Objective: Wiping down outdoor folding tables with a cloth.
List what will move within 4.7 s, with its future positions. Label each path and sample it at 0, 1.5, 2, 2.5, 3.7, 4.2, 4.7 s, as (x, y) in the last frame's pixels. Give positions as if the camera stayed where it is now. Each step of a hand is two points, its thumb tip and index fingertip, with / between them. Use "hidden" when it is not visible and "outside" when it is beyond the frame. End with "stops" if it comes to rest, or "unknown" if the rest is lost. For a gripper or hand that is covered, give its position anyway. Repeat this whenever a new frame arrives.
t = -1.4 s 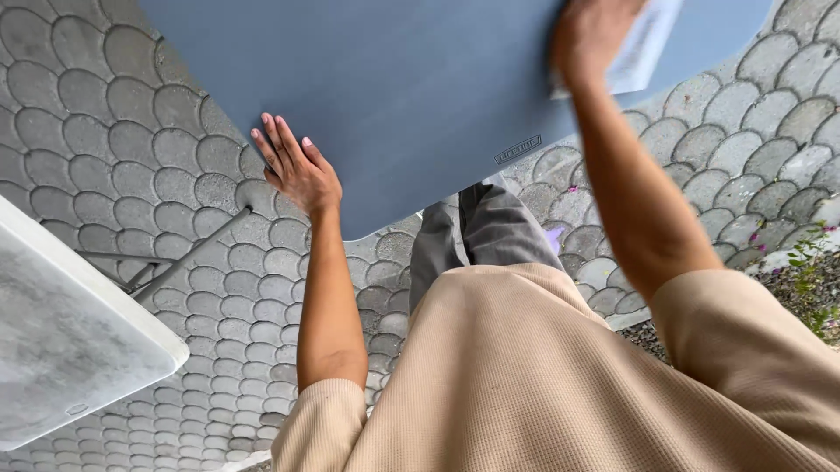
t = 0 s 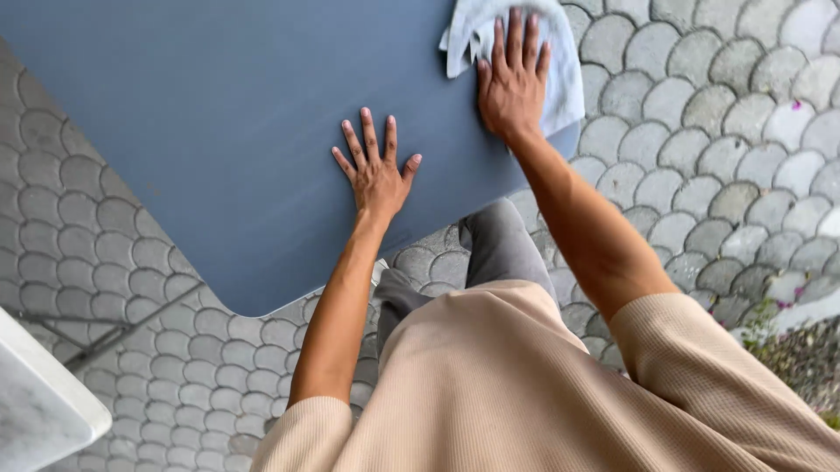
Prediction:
light blue cleaning cloth: (522, 55) (332, 234) (227, 127) (213, 123) (236, 207) (119, 57) (168, 58)
left hand: (418, 156)/(389, 118) (362, 257)/(339, 243) (218, 154)/(190, 152) (178, 157)/(158, 148) (238, 215)/(198, 189) (109, 69)/(79, 35) unknown
right hand: (481, 58)/(498, 19) (338, 260)/(317, 254) (194, 155)/(173, 122) (158, 158)/(166, 160) (215, 218)/(198, 184) (84, 65)/(72, 23) (107, 41)/(114, 19)

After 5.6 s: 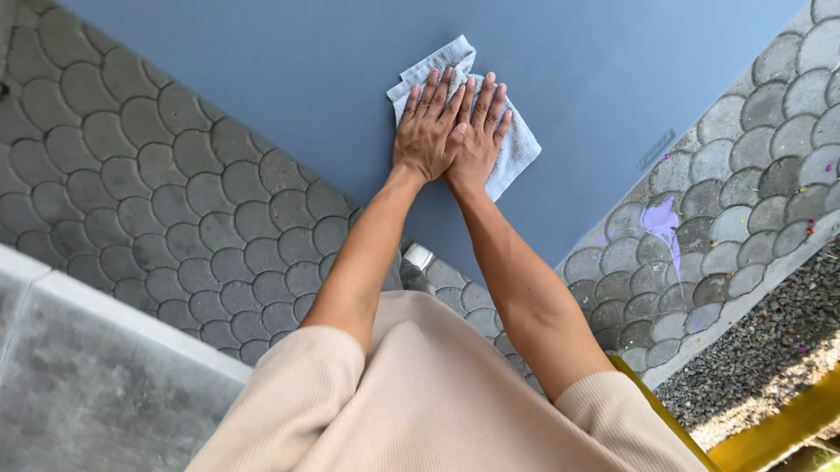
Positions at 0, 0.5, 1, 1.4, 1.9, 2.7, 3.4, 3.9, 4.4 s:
light blue cleaning cloth: (462, 118) outside (452, 67) (395, 140) (321, 9) outside (246, 14) outside outside
left hand: (464, 122)/(462, 80) outside unknown

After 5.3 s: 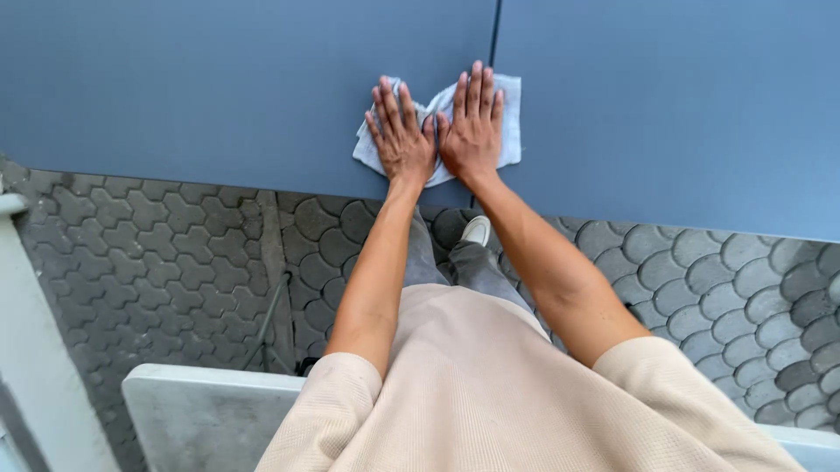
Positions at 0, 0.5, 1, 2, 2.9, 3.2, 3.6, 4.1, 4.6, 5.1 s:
light blue cleaning cloth: (438, 126) hidden hidden (320, 82) (233, 27) (211, 134) (190, 99) outside outside (153, 110)

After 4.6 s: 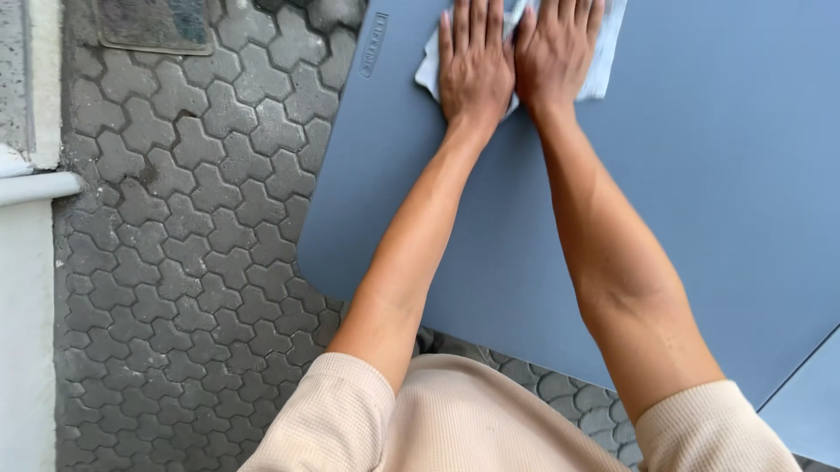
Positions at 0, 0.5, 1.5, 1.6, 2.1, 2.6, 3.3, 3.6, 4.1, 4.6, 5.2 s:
light blue cleaning cloth: (517, 46) (451, 251) (429, 124) (427, 141) (381, 227) (394, 183) outside outside outside outside outside
left hand: (513, 28)/outside (436, 256)/(425, 223) (373, 126)/(371, 130) (367, 130)/(367, 131) (341, 218)/(342, 180) (342, 173)/(350, 149) outside outside outside outside outside

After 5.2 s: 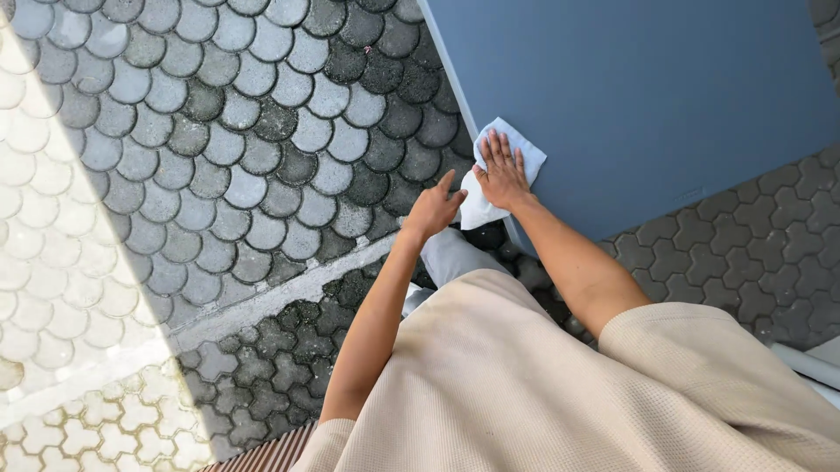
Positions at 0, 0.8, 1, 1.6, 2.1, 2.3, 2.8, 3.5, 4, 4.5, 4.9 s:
light blue cleaning cloth: (499, 170) outside outside outside outside outside outside outside outside outside outside
left hand: (463, 195)/(453, 175) (408, 1)/outside (400, 14)/(386, 8) (403, 20)/(395, 18) outside outside outside outside outside outside outside
right hand: (474, 167)/(484, 139) outside outside outside outside unknown

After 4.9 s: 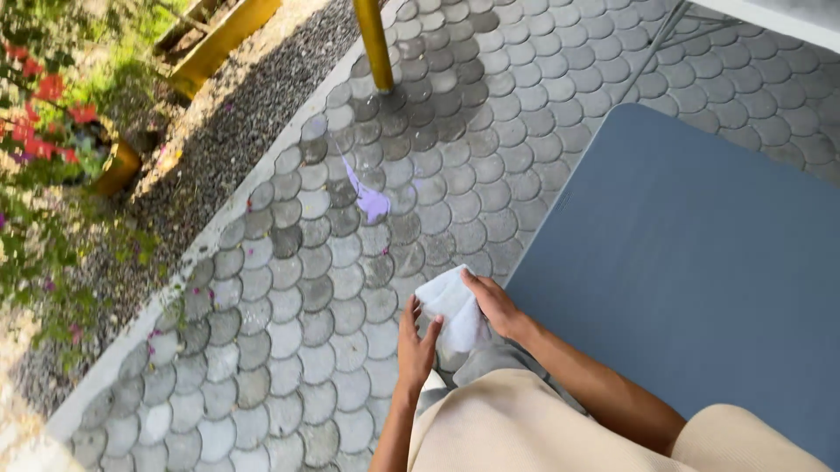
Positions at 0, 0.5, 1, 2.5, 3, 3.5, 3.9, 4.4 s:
light blue cleaning cloth: (451, 312) (447, 209) (426, 95) outside outside outside outside outside
left hand: (444, 317)/(418, 296) (423, 198)/(421, 204) (420, 77)/(420, 75) outside outside outside outside outside
right hand: (462, 273)/(455, 282) (479, 182)/(469, 175) (429, 96)/(435, 86) outside outside (662, 2)/outside outside outside

